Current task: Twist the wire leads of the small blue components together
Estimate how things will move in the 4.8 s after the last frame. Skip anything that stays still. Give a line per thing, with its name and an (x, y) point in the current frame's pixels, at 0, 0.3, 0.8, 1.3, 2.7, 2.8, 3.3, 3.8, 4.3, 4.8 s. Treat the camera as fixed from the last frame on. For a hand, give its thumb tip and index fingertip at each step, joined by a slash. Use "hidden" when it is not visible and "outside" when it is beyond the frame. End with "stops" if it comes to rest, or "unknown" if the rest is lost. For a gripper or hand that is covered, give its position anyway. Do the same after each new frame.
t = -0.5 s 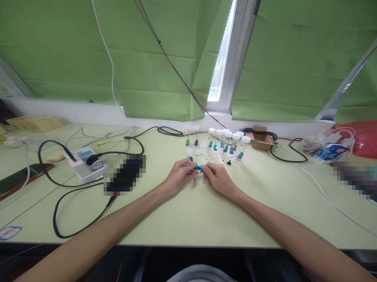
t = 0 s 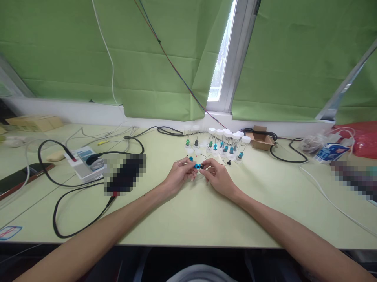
right hand: (201, 170)/(202, 167) (203, 166)/(205, 176) (201, 170)/(201, 166) (203, 166)/(206, 179) (201, 170)/(202, 167) (202, 169)/(202, 169) (201, 169)/(201, 168) (202, 168)/(203, 173) (200, 171)/(201, 168) (203, 166)/(204, 177)

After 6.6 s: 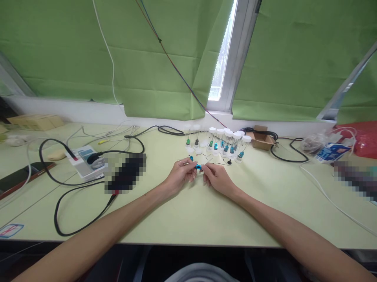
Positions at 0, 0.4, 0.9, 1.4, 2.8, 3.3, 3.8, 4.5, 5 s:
left hand: (199, 162)/(193, 168) (198, 162)/(193, 168) (199, 162)/(194, 168) (199, 162)/(194, 169) (200, 163)/(196, 170) (200, 163)/(196, 170) (201, 164)/(195, 170) (202, 166)/(198, 167) (200, 173)/(199, 172)
right hand: (202, 166)/(202, 176) (200, 170)/(202, 169) (203, 166)/(204, 176) (201, 168)/(203, 174) (203, 166)/(206, 178) (200, 170)/(202, 171) (201, 171)/(202, 174) (200, 173)/(201, 168) (206, 163)/(206, 162)

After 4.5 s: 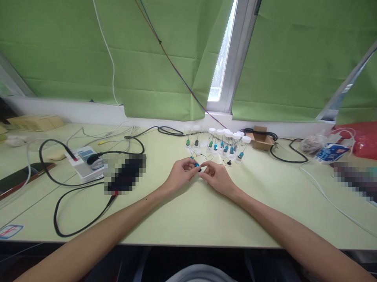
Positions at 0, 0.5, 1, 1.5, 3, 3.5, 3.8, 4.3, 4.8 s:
small blue component with wire leads: (197, 166) (197, 171) (199, 172) (203, 173) (203, 174) (202, 175) stops
small clear plastic vial: hidden hidden hidden hidden hidden (200, 121) (197, 142) (190, 166) (189, 168)
left hand: (202, 167)/(198, 168) (200, 174)/(199, 173) (201, 177)/(202, 172) (196, 178)/(205, 172) (202, 130)/(203, 132) (205, 119)/(205, 122) (200, 129)/(201, 132) (195, 156)/(196, 149) (198, 163)/(192, 144)
right hand: (200, 174)/(201, 168) (206, 163)/(206, 162) (211, 159)/(208, 161) (207, 163)/(204, 161) (204, 161)/(200, 168) (206, 162)/(201, 168) (204, 162)/(202, 169) (203, 164)/(206, 172) (204, 163)/(209, 174)

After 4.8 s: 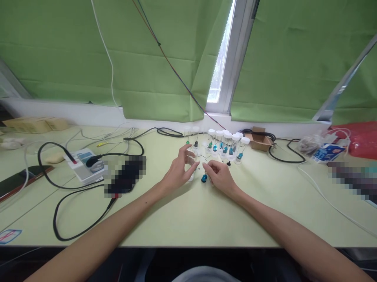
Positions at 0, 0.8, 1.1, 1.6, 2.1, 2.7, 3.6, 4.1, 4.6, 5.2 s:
small blue component with wire leads: (204, 178) (204, 175) (203, 169) (208, 162) (201, 167) (198, 168) (197, 168) stops
left hand: (198, 164)/(192, 146) (198, 166)/(199, 155) (197, 166)/(199, 156) (196, 171)/(202, 160) stops
right hand: (204, 164)/(209, 175) (208, 162)/(209, 173) (213, 157)/(212, 165) (224, 152)/(224, 159) (215, 157)/(214, 162) (212, 160)/(214, 165) (210, 161)/(212, 166) (210, 161)/(211, 166) (213, 157)/(213, 165) (212, 158)/(214, 166)

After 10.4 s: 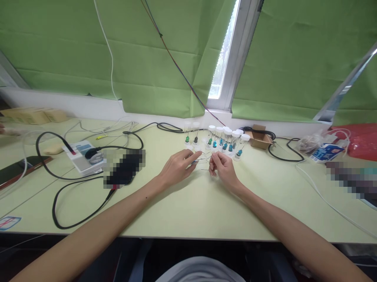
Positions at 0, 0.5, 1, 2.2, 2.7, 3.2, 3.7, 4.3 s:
left hand: (194, 162)/(203, 154) (195, 163)/(203, 155) (196, 163)/(203, 156) (197, 169)/(204, 161) (197, 170)/(205, 162) (195, 163)/(201, 154) stops
right hand: (213, 153)/(213, 163) (212, 154)/(212, 164) (209, 156)/(211, 166) (207, 164)/(211, 170) (207, 166)/(212, 171) (208, 157)/(210, 163) (206, 162)/(211, 166) (208, 166)/(211, 167)

